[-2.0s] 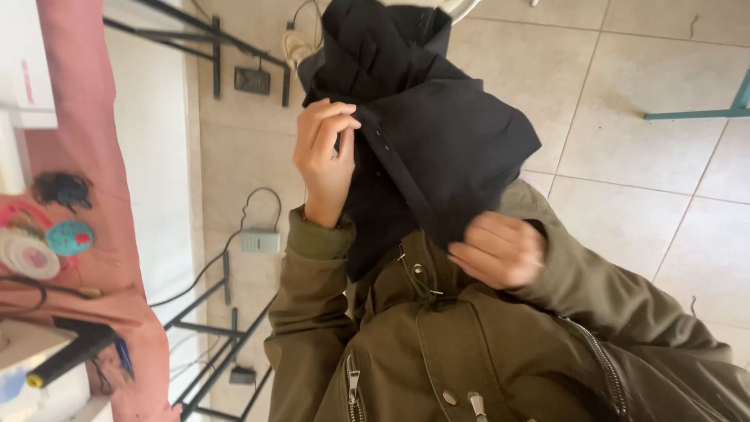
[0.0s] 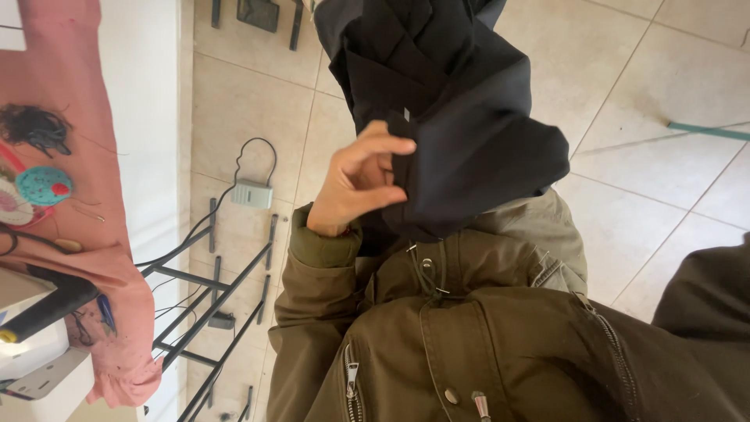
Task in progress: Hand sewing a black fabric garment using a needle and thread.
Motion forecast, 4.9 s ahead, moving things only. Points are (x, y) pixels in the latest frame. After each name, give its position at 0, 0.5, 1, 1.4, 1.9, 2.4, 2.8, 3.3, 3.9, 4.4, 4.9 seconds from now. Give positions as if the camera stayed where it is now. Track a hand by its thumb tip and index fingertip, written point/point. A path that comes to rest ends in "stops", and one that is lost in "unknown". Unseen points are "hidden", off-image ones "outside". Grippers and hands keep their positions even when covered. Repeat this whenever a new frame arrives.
black fabric garment: (439, 117) (425, 108) (421, 114) (427, 115) (442, 122) (443, 124) (458, 127) (474, 134) stops
sewing needle with thread: hidden hidden hidden (471, 170) (441, 216) (457, 232) (460, 247) (461, 236) (458, 237) stops
left hand: (404, 199)/(408, 148) (400, 168)/(391, 121) (377, 135)/(391, 154) (393, 147)/(405, 156) (419, 177)/(428, 193) (431, 188)/(430, 195) (433, 206)/(435, 195) (443, 217)/(446, 207) (438, 219)/(441, 210) stops

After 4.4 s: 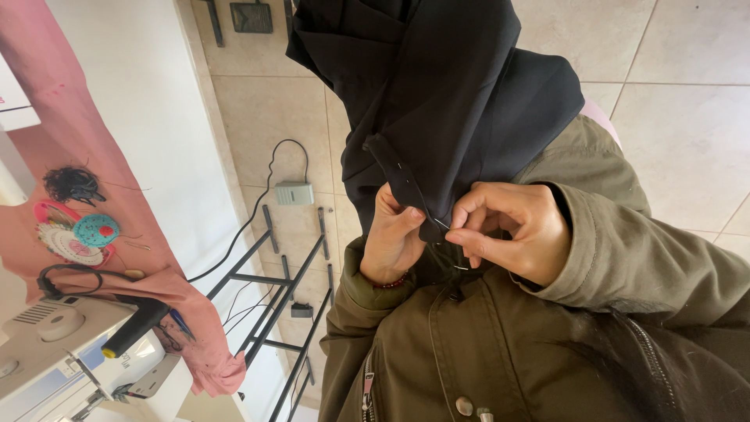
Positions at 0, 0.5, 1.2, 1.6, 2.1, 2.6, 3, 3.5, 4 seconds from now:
left hand: (420, 209)/(426, 195) (419, 211)/(426, 194) (422, 214)/(426, 199) (419, 210)/(427, 199) (419, 208)/(423, 194) (420, 213)/(427, 194) (422, 214)/(423, 208) (425, 217)/(429, 198) (430, 218)/(435, 178)

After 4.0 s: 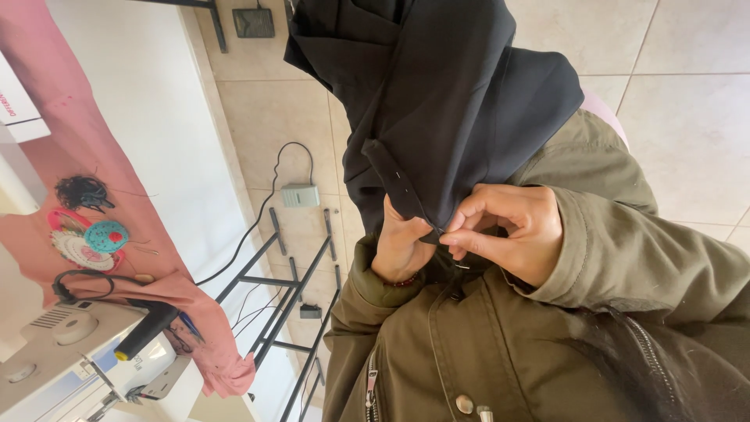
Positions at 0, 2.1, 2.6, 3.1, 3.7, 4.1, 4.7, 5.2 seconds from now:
left hand: (429, 216)/(434, 175) (422, 217)/(424, 183) (423, 218)/(423, 190) (407, 198)/(411, 189) (416, 221)/(416, 184) (420, 225)/(419, 173) (425, 226)/(418, 156) (423, 224)/(411, 153)

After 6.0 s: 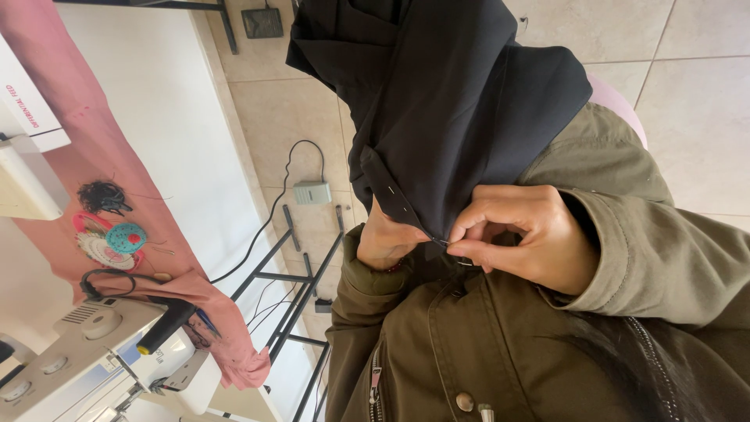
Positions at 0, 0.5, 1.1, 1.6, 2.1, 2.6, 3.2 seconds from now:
left hand: (432, 235)/(422, 154) (435, 241)/(422, 154) (438, 239)/(422, 149) (441, 243)/(434, 157) (437, 240)/(437, 163) (436, 245)/(436, 169) (450, 234)/(417, 136)
right hand: (458, 251)/(458, 245) (462, 256)/(462, 251) (460, 261)/(462, 258) (459, 262)/(463, 262) (458, 263)/(462, 263) (455, 265)/(462, 265) (459, 266)/(463, 248)

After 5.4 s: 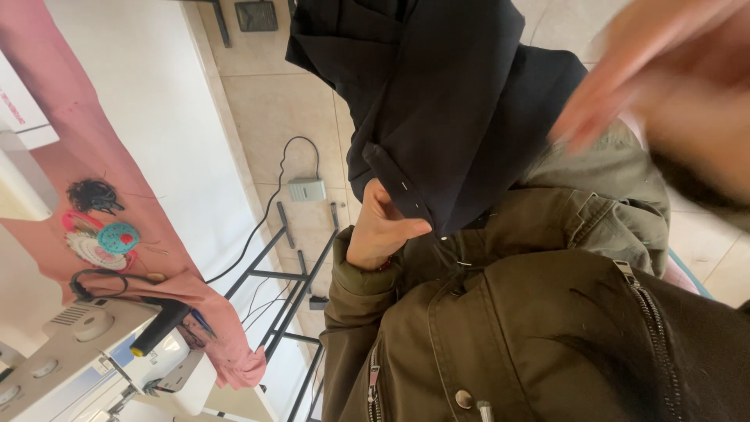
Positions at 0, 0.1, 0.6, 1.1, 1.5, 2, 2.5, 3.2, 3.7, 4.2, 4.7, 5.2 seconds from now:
left hand: (425, 229)/(418, 182) (425, 226)/(416, 187) (426, 233)/(426, 182) (429, 237)/(422, 166) (432, 239)/(423, 165) (431, 241)/(423, 165) (432, 242)/(421, 159) (434, 241)/(426, 158) (432, 242)/(427, 164) (434, 241)/(426, 158) (431, 240)/(416, 152) (430, 241)/(421, 156)

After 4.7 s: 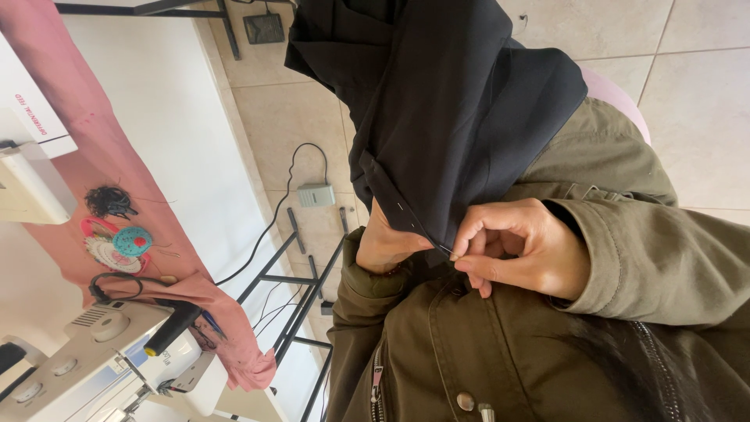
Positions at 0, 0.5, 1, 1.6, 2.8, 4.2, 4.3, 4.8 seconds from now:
left hand: (433, 241)/(417, 153) (433, 242)/(423, 156) (435, 242)/(426, 159) (437, 244)/(430, 160) (438, 247)/(428, 164) (440, 249)/(428, 173) stops

